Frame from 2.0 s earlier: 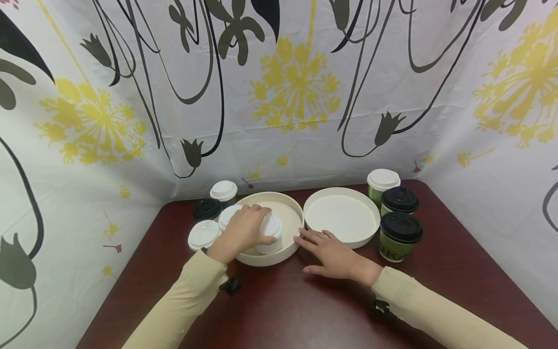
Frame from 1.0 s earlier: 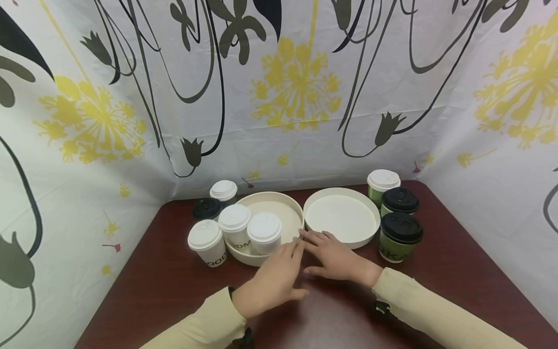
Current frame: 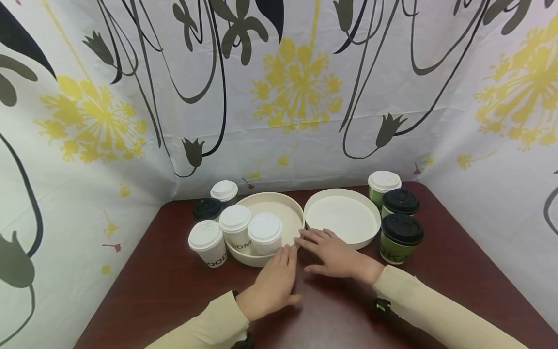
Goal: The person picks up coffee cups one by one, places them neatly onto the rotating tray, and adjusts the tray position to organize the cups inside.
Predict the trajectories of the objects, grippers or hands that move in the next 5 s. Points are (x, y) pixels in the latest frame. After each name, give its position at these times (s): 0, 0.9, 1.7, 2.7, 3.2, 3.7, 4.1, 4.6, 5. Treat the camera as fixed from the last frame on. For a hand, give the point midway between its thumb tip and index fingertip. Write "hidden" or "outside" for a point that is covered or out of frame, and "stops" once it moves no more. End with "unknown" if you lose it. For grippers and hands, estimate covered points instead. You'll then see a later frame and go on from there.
white paper cup with white lid: (237, 227) (234, 223) (235, 220) (234, 216) (236, 212) (237, 211) (238, 209) (239, 206) (241, 205)
white paper cup with white lid: (266, 234) (260, 235) (258, 235) (252, 236) (248, 235) (248, 235) (245, 234) (242, 233) (240, 231)

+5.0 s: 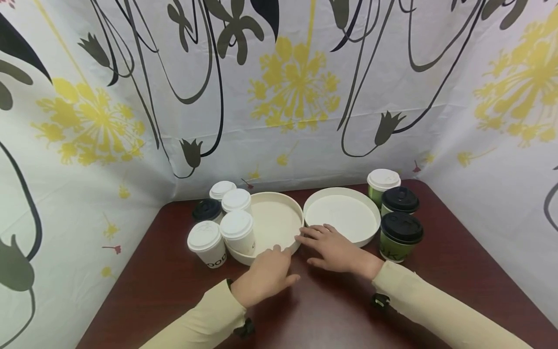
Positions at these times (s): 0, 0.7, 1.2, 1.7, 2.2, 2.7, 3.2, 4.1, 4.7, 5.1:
white paper cup with white lid: (237, 206) (239, 204) (241, 203) (245, 201) (248, 200) stops
left hand: (298, 267) (298, 266) (301, 266) (294, 266) (288, 267) (286, 268) (284, 271) (236, 218) (219, 226) (218, 232)

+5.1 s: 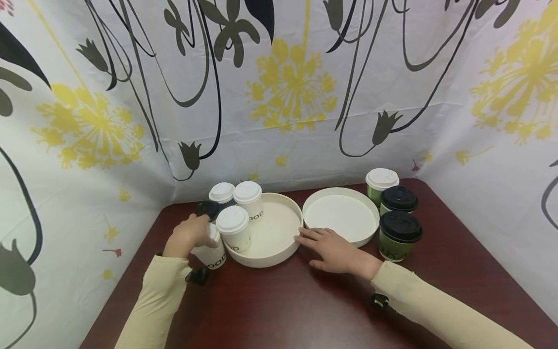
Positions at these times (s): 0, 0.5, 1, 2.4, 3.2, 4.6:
white paper cup with white lid: (208, 246) (208, 247) (206, 247) (224, 253) (239, 254) (256, 231)
left hand: (217, 233) (215, 234) (213, 235) (231, 240) (245, 240) (263, 222)

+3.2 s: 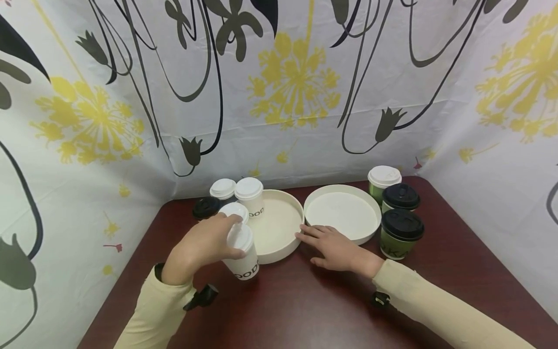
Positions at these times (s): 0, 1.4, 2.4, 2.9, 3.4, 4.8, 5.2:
white paper cup with white lid: (241, 252) (258, 230) (263, 225) (265, 228) (266, 230) stops
left hand: (246, 237) (265, 220) (269, 216) (271, 220) (272, 222) stops

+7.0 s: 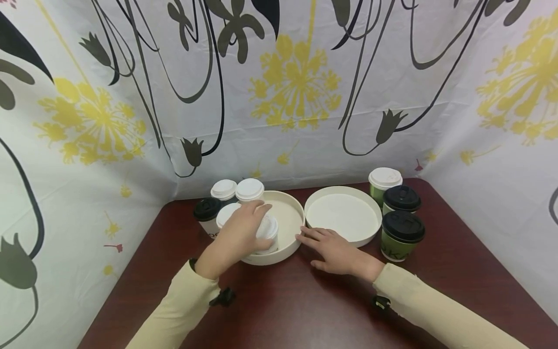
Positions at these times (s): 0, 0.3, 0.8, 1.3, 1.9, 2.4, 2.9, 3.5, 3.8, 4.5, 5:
white paper cup with white lid: (251, 194) (251, 194) (251, 194) (251, 194) (254, 197) (257, 197) (257, 196) (261, 196) (261, 196) (265, 196) (267, 195)
white paper cup with white lid: (228, 218) (228, 218) (228, 218) (228, 218) (231, 225) (230, 222) (229, 220) (230, 215) (230, 214) (232, 210) (234, 206)
white paper cup with white lid: (265, 235) (265, 235) (265, 235) (265, 235) (259, 235) (253, 235) (253, 235) (249, 235) (249, 235) (245, 234) (242, 233)
left hand: (277, 224) (298, 240) (305, 266) (302, 265) (300, 265) (295, 267) (295, 267) (302, 262) (302, 261) (296, 265) (289, 266)

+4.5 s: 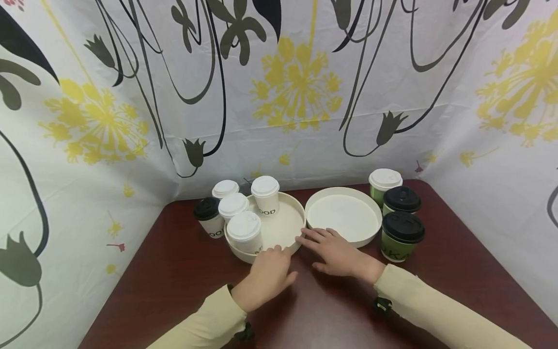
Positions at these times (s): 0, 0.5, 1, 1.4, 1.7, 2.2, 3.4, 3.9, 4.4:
white paper cup with white lid: (266, 196) (269, 195) (271, 196) (271, 196) (274, 196) (278, 198) stops
white paper cup with white lid: (234, 209) (235, 206) (236, 204) (236, 203) (239, 202) (244, 201) stops
white paper cup with white lid: (247, 234) (243, 232) (241, 231) (240, 231) (239, 229) stops
left hand: (296, 264) (290, 265) (297, 264) (295, 263) (291, 265) (283, 267) (239, 203) (229, 197) (220, 193)

